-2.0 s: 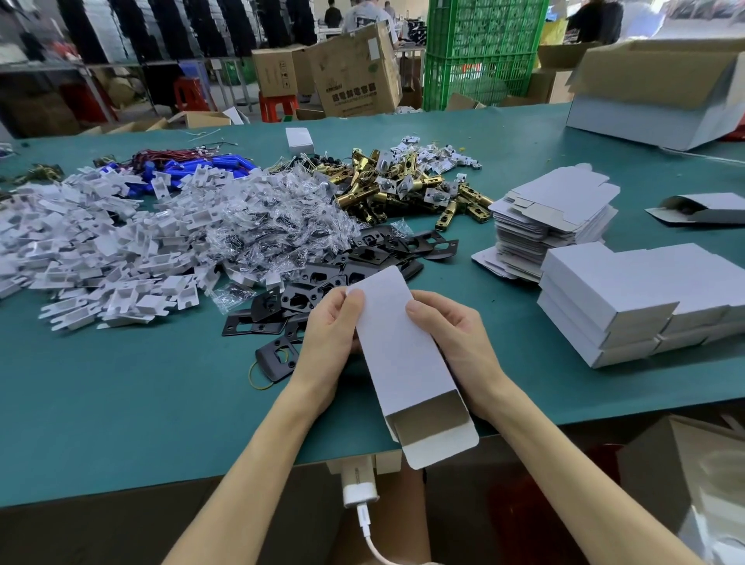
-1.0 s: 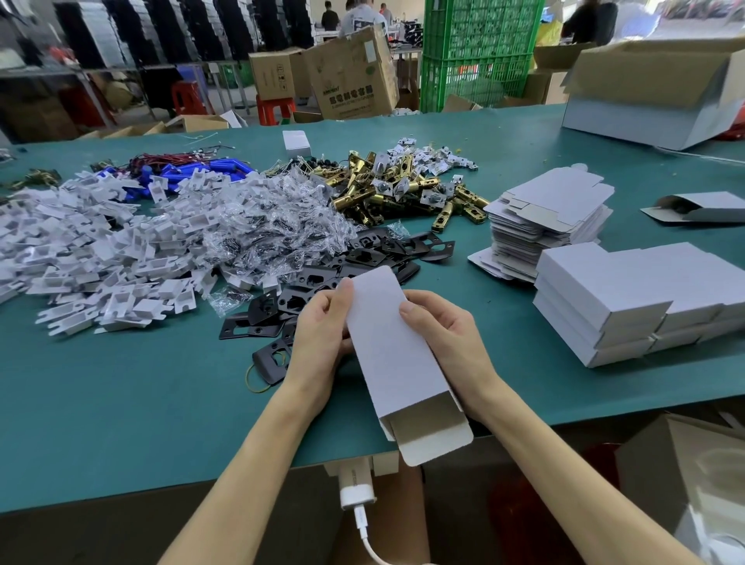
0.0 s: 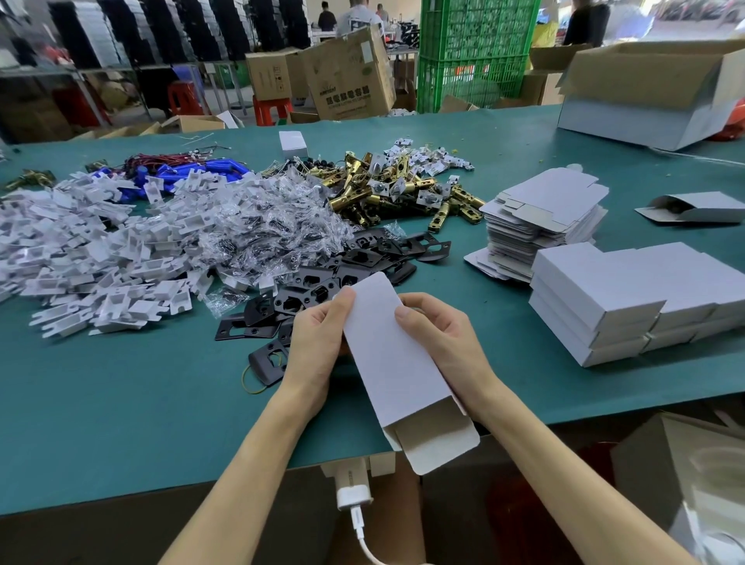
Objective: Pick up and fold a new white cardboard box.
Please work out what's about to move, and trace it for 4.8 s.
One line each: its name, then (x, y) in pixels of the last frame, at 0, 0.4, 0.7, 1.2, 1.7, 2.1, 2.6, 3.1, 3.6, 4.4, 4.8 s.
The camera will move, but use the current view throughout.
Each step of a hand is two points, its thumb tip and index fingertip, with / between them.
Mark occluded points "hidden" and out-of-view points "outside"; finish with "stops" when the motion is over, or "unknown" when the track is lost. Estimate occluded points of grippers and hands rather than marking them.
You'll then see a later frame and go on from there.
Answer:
white cardboard box: (399, 363) (400, 369) (403, 366) (393, 348) (375, 289) (409, 296) (426, 277) (423, 281) stops
left hand: (348, 287)/(364, 319) (353, 292)/(359, 324) (358, 292)/(379, 298) (357, 283)/(370, 311) (318, 279)/(326, 267) (376, 310)/(378, 285) (386, 314)/(375, 288) (361, 293)/(371, 295) (368, 297)/(385, 304) (365, 300)/(379, 285) (365, 301)/(378, 286)
right hand: (398, 311)/(386, 309) (396, 314)/(387, 311) (398, 309)/(402, 300) (419, 287)/(402, 297) (396, 302)/(411, 288) (458, 273)/(428, 283) (420, 303)/(417, 293) (408, 297)/(402, 293) (411, 293)/(401, 293) (404, 301)/(397, 298) (401, 304)/(397, 302)

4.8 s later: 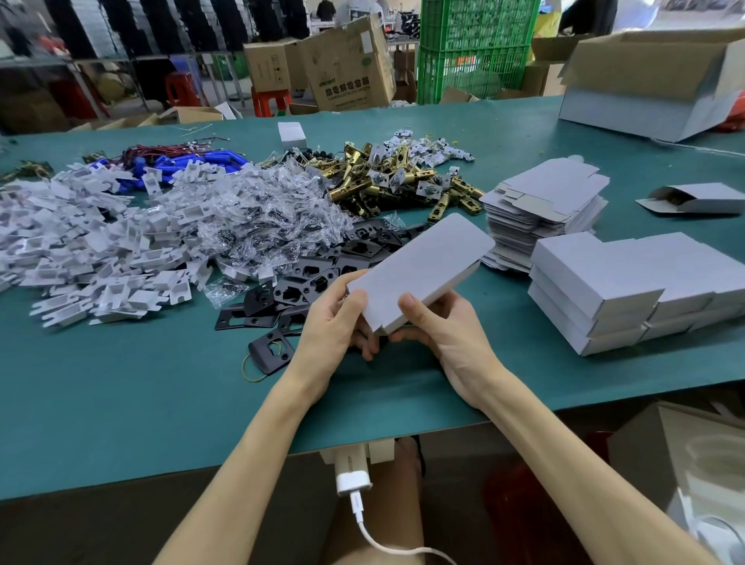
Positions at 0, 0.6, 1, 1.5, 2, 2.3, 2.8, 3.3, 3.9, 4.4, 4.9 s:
white cardboard box: (419, 271) (417, 272) (421, 274) (421, 274) (426, 281) (430, 290) (423, 293) (420, 287) (419, 284) (445, 281) (416, 261)
left hand: (364, 290)/(377, 275) (361, 292)/(381, 277) (358, 288)/(379, 282) (353, 280)/(376, 277) (360, 283)/(376, 314) (356, 282)/(378, 288) (367, 290)/(385, 288) (356, 288)/(377, 296) (361, 290)/(376, 288) (387, 307)/(382, 281) (375, 292)/(390, 289)
right hand: (400, 293)/(396, 291) (403, 291)/(397, 285) (413, 282)/(397, 283) (397, 293)/(392, 287) (381, 316)/(378, 309) (377, 329)/(375, 316) (366, 332)/(370, 322) (369, 332)/(371, 318) (370, 325)/(373, 320) (400, 298)/(398, 294) (404, 297)/(407, 284)

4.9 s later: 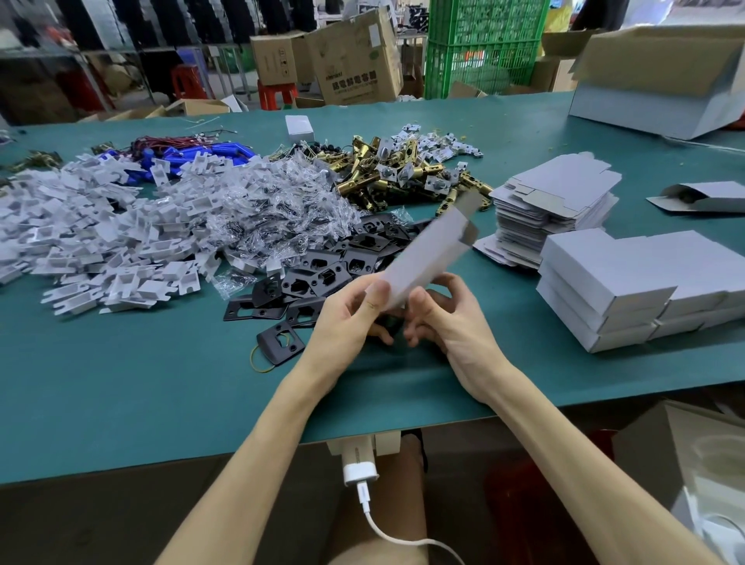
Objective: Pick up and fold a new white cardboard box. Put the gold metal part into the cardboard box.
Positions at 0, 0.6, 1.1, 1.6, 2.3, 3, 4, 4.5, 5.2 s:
white cardboard box: (426, 255) (396, 278) (345, 267) (352, 262) (370, 262) (384, 263) (399, 332) (407, 289) (402, 274)
gold metal latch part: hidden hidden hidden (351, 184) (366, 148) hidden hidden hidden hidden
left hand: (384, 284)/(399, 282) (362, 268)/(380, 278) (317, 260)/(335, 280) (338, 263)/(344, 269) (358, 264)/(356, 267) (367, 270)/(364, 262) (383, 307)/(382, 297) (389, 296)/(377, 284) (392, 297)/(387, 283)
right hand: (413, 290)/(415, 278) (397, 293)/(397, 299) (400, 226)/(403, 225) (357, 175)/(379, 171) (385, 138)/(398, 126) (373, 222)/(372, 206) (311, 236)/(309, 231) (162, 323)/(180, 287) (217, 267)/(229, 272)

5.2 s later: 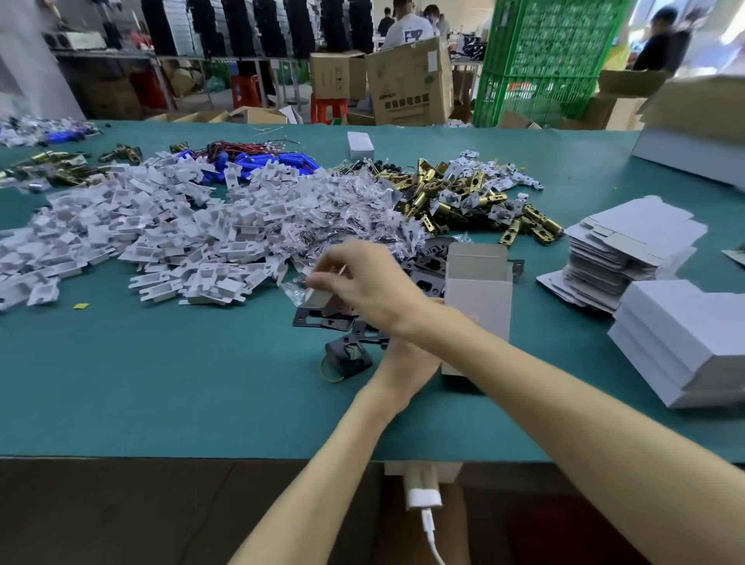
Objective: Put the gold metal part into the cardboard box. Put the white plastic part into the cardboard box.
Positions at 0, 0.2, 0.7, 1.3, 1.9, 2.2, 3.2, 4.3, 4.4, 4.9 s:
white cardboard box: (478, 303) (476, 317) (474, 320) (477, 299) (476, 302) (476, 302) (477, 319) (477, 324) stops
white plastic part: (319, 297) (426, 248) (493, 273) hidden hidden hidden hidden hidden hidden hidden
black plastic plate: (369, 332) (369, 332) (369, 332) (369, 332) (362, 332) (361, 330) (461, 218) hidden hidden hidden
left hand: (466, 325)/(462, 310) (471, 314)/(460, 306) (469, 320)/(457, 307) (450, 331)/(453, 315) (438, 338)/(438, 332) (440, 336)/(442, 331) (473, 322)/(461, 305) stops
right hand: (310, 277)/(317, 283) (433, 227)/(431, 235) (490, 260)/(485, 259) (368, 289)/(379, 289) (374, 331)/(375, 311) (376, 334)/(382, 318) (456, 222)/(466, 239) (478, 273)/(470, 279) (475, 273)/(472, 284) (458, 249)/(486, 265)

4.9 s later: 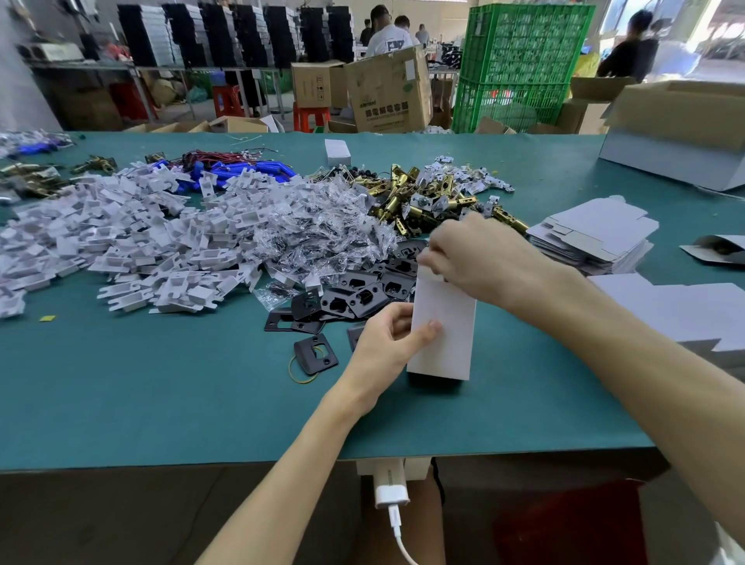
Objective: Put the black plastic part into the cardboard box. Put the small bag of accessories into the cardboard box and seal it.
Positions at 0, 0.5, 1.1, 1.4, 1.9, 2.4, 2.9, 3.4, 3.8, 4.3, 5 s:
white cardboard box: (443, 324) (446, 298) (444, 333) (442, 319) (442, 322) (443, 323) (443, 324) (443, 324) (443, 325) (443, 366) (445, 380)
small clear bag of screws: hidden hidden (344, 254) (439, 244) (432, 266) hidden hidden hidden hidden hidden hidden
left hand: (436, 319)/(428, 310) (420, 329)/(424, 324) (436, 322)/(429, 309) (437, 319)/(423, 281) (438, 319)/(411, 264) (439, 320)/(412, 265) (437, 323)/(413, 268) (436, 323)/(413, 267) (437, 324)/(417, 271) (422, 315)/(428, 324) (424, 310)/(425, 332)
right hand: (420, 250)/(447, 265) (335, 279)/(329, 265) (350, 245)/(346, 243) (438, 232)/(440, 224) (444, 256)/(433, 251) (443, 263)/(450, 277) (447, 287)/(454, 284) (448, 297)/(462, 264) (459, 301)/(464, 269) (457, 312)/(445, 332) (447, 314)/(447, 325)

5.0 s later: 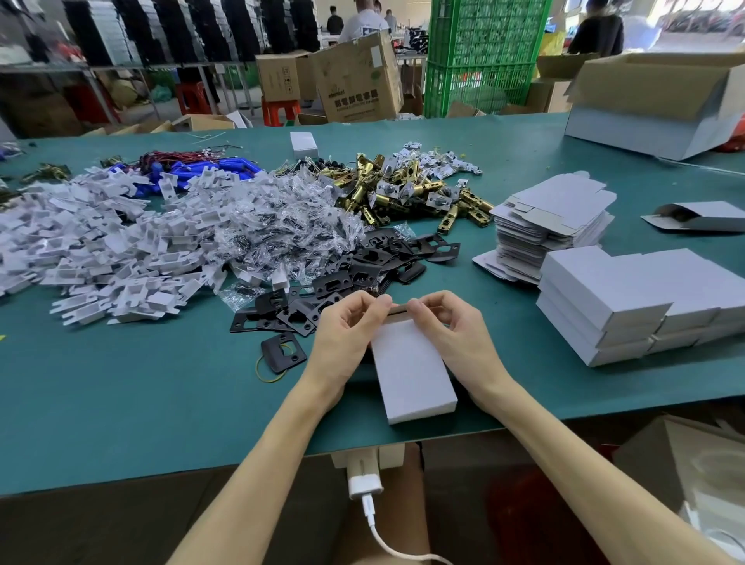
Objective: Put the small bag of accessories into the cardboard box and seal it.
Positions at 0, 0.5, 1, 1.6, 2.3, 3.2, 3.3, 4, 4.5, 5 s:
white cardboard box: (412, 366) (403, 357) (416, 359) (418, 364) (418, 364) (427, 356) (428, 356) (429, 359) (430, 348) (414, 342)
left hand: (387, 298)/(389, 320) (380, 300)/(375, 306) (389, 303)/(380, 314) (391, 313)/(385, 320) (389, 310)/(383, 320) (396, 313)/(399, 308) (397, 317)/(400, 305) (394, 317)/(404, 309) (391, 313)/(401, 303) (391, 312)/(392, 306)
right hand: (409, 301)/(412, 311) (393, 328)/(404, 299) (410, 319)/(405, 313) (405, 323)/(406, 319) (405, 320)/(407, 319) (424, 305)/(416, 298) (426, 305)/(418, 299) (426, 305)/(421, 302) (436, 298)/(433, 296) (378, 361)/(429, 288)

